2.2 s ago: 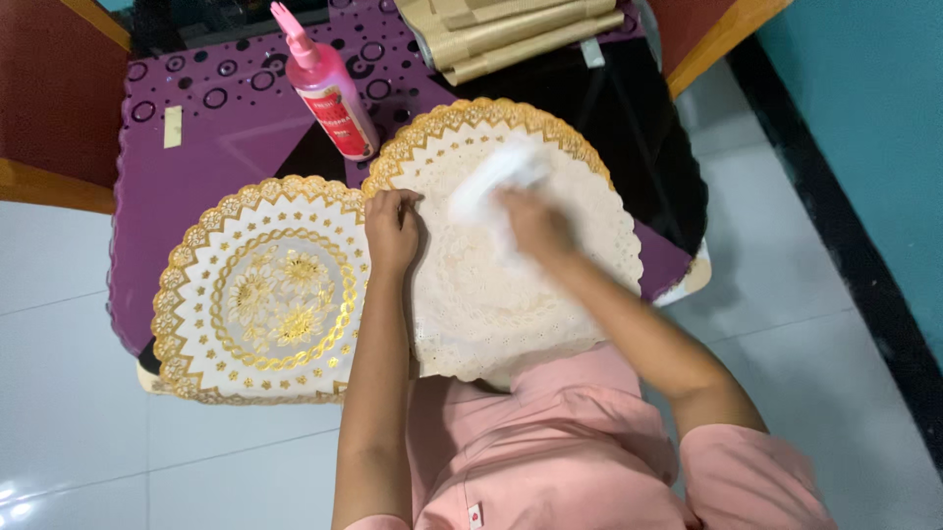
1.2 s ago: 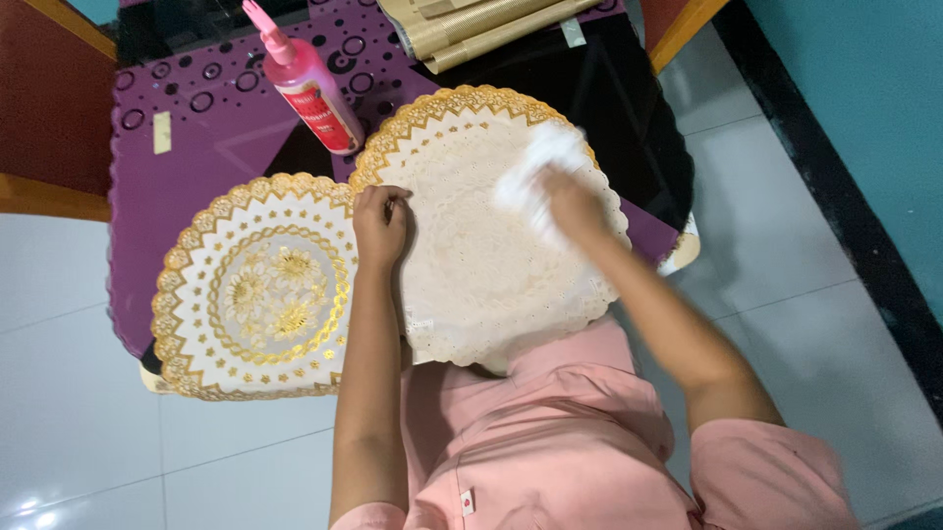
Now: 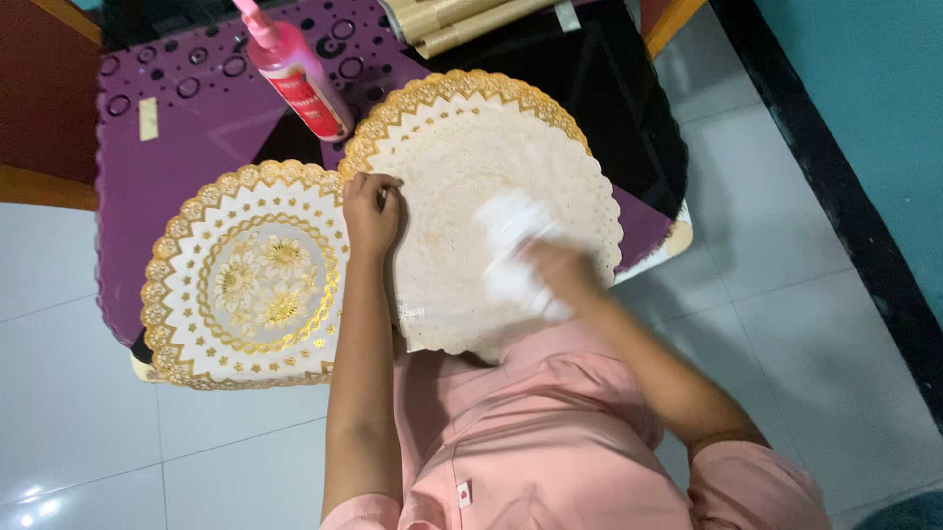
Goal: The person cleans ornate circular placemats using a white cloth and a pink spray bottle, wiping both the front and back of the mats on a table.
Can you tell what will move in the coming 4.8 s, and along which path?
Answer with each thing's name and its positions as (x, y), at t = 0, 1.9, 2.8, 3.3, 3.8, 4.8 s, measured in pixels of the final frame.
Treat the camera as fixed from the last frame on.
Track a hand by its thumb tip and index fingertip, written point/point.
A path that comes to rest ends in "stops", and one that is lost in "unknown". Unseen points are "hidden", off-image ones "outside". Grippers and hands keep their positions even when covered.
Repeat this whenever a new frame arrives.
white cloth: (517, 250) (473, 213) (603, 153) (617, 137) (619, 142) (613, 156)
round gold and white placemat: (495, 236) (504, 235) (471, 221) (475, 153) (488, 261) (411, 266)
left hand: (392, 192)/(396, 187) (399, 188)/(381, 169) (376, 140)/(356, 147) (490, 219)/(482, 214) (458, 258)/(431, 236) (295, 256)/(288, 264)
right hand: (536, 262)/(523, 256) (481, 214)/(476, 210) (619, 161)/(610, 143) (608, 160)/(602, 144) (579, 176)/(572, 168) (510, 223)/(516, 178)

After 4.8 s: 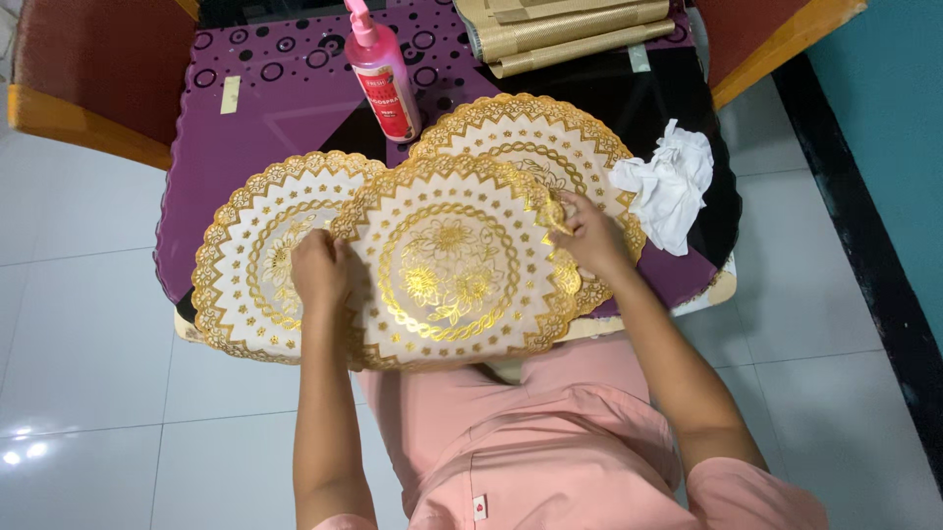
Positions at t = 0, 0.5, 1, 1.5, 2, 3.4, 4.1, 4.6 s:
round gold and white placemat: (448, 265) (375, 273) (345, 279) (341, 277) (333, 274) (328, 271) stops
left hand: (341, 239)/(334, 246) (245, 222)/(240, 229) (248, 242)/(235, 239) (242, 238)/(225, 238) (235, 235)/(221, 242) (231, 225)/(220, 235) (230, 224)/(219, 236) (231, 224)/(212, 232)
right hand: (550, 239)/(563, 197) (486, 255)/(489, 242) (432, 267)/(443, 241) (433, 245)/(443, 228) (440, 239)/(444, 219) (438, 240)/(440, 229) (435, 244)/(442, 233) (439, 244)/(441, 239)

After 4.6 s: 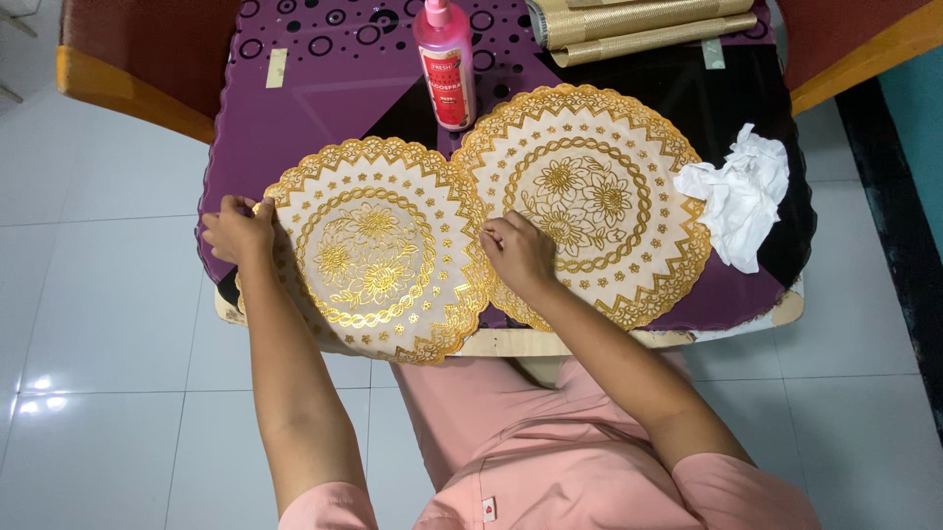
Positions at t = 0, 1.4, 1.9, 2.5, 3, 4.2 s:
left hand: (271, 203)/(251, 210) (445, 229)/(414, 186) (445, 232)/(400, 176) (447, 224)/(414, 183) (481, 222)/(438, 187) (487, 234)/(465, 198)
right hand: (483, 237)/(486, 233) (456, 212)/(452, 209) (462, 210)/(435, 165) (521, 326)/(512, 275) (518, 330)/(517, 272) (510, 314)/(512, 275)

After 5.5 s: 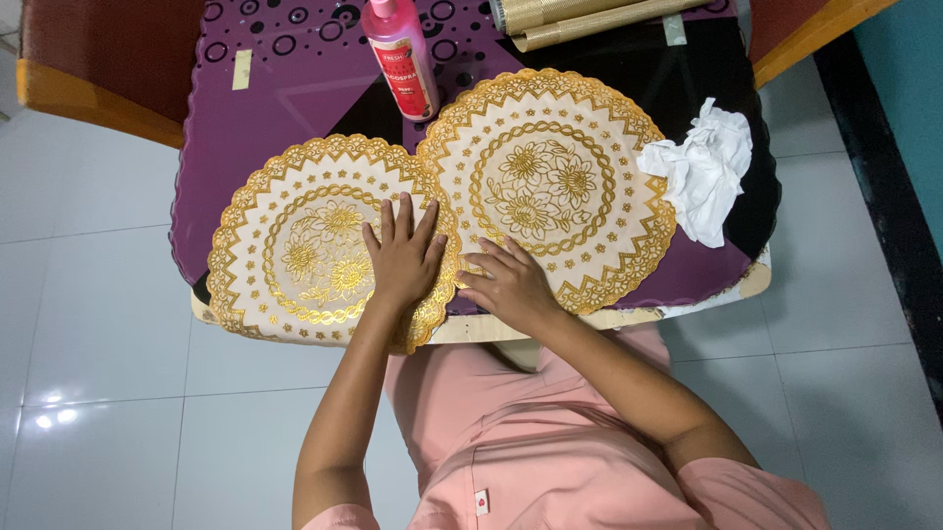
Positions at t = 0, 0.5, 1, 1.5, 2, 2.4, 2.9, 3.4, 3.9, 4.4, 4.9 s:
white cloth: (701, 171) (701, 171) (701, 171) (701, 171) (701, 171) (701, 171) (695, 154) (639, 109) (634, 99) stops
pink spray bottle: (401, 60) (401, 60) (401, 60) (401, 60) (401, 60) (401, 60) (401, 60) (401, 60) (401, 60) (424, 53) (583, 216)
round gold and white placemat: (332, 250) (331, 252) (331, 249) (331, 240) (291, 235) (287, 230) stops
left hand: (442, 237)/(435, 202) (444, 240)/(435, 204) (457, 264)/(437, 232) (460, 246)/(450, 234) (409, 208)/(398, 204) (414, 181)/(389, 178) (458, 177)/(415, 155) (435, 174)/(420, 176) (431, 173)/(418, 180) (423, 142)/(393, 106) (395, 131)/(397, 133)
right hand: (464, 297)/(461, 277) (463, 296)/(460, 277) (471, 296)/(467, 282) (473, 293)/(471, 282) (481, 294)/(479, 272) (546, 254)/(551, 243) (674, 170)/(699, 137) (656, 106)/(647, 85) (469, 97)/(483, 28) (402, 63)/(438, 6) (552, 204)/(535, 146)

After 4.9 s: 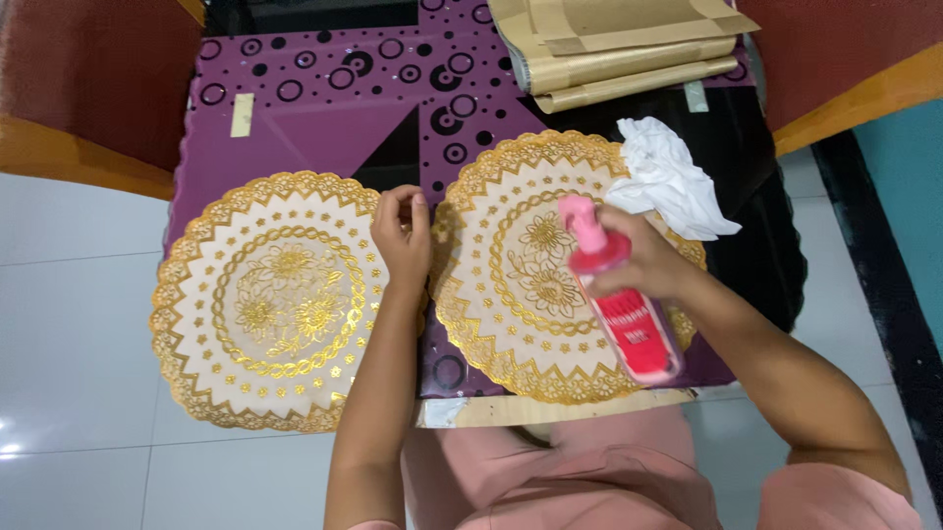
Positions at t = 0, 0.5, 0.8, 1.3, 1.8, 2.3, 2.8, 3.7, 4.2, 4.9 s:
white cloth: (666, 181) (666, 181) (666, 181) (666, 181) (666, 181) (666, 181) (666, 181) (648, 186) (476, 268) (479, 251)
pink spray bottle: (622, 302) (654, 341) (691, 325) (743, 408) (751, 393) (572, 205) (416, 117) stops
left hand: (418, 195)/(420, 195) (416, 194)/(419, 197) (417, 195)/(419, 199) (423, 197)/(425, 201) (425, 196)/(427, 201) (425, 199)/(426, 203) (427, 198)/(420, 193) (458, 218)/(444, 208) (451, 210)/(447, 207) (447, 215)/(445, 208)
right hand: (589, 287)/(570, 221) (610, 324)/(585, 278) (657, 293)/(647, 256) (687, 392)/(641, 336) (703, 369)/(675, 312) (542, 198)/(566, 126) (388, 126)/(422, 51) (647, 173)/(659, 168) (483, 294)/(455, 269) (488, 259)/(473, 256)

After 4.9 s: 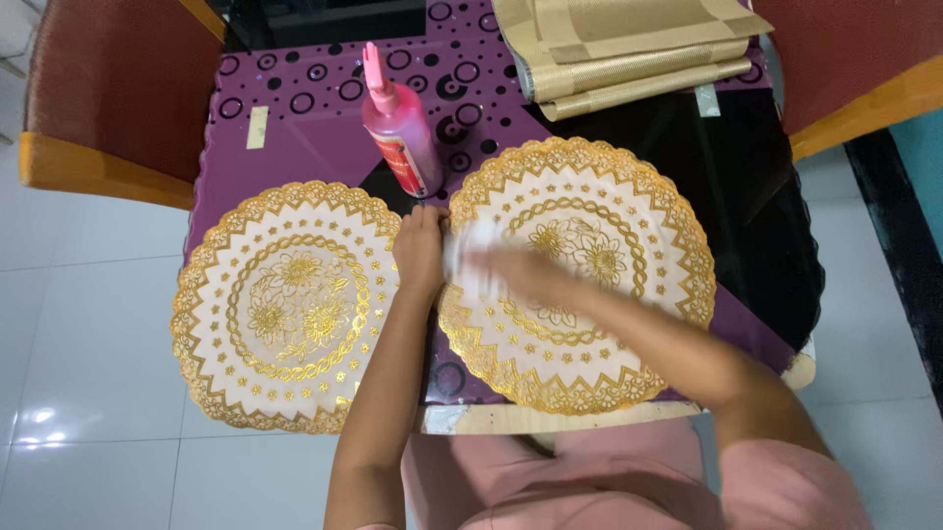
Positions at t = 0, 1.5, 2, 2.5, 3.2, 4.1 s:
white cloth: (473, 258) (532, 195) (504, 341) (516, 303) (567, 291) (515, 170)
left hand: (445, 222)/(443, 215) (472, 224)/(453, 198) (472, 227)/(451, 201) (466, 228)/(478, 204) (469, 226)/(478, 206) (463, 219)/(458, 203)
right hand: (485, 266)/(471, 262) (546, 214)/(550, 230) (515, 344)/(492, 329) (532, 324)/(505, 305) (571, 314)/(557, 286) (513, 179)/(503, 182)

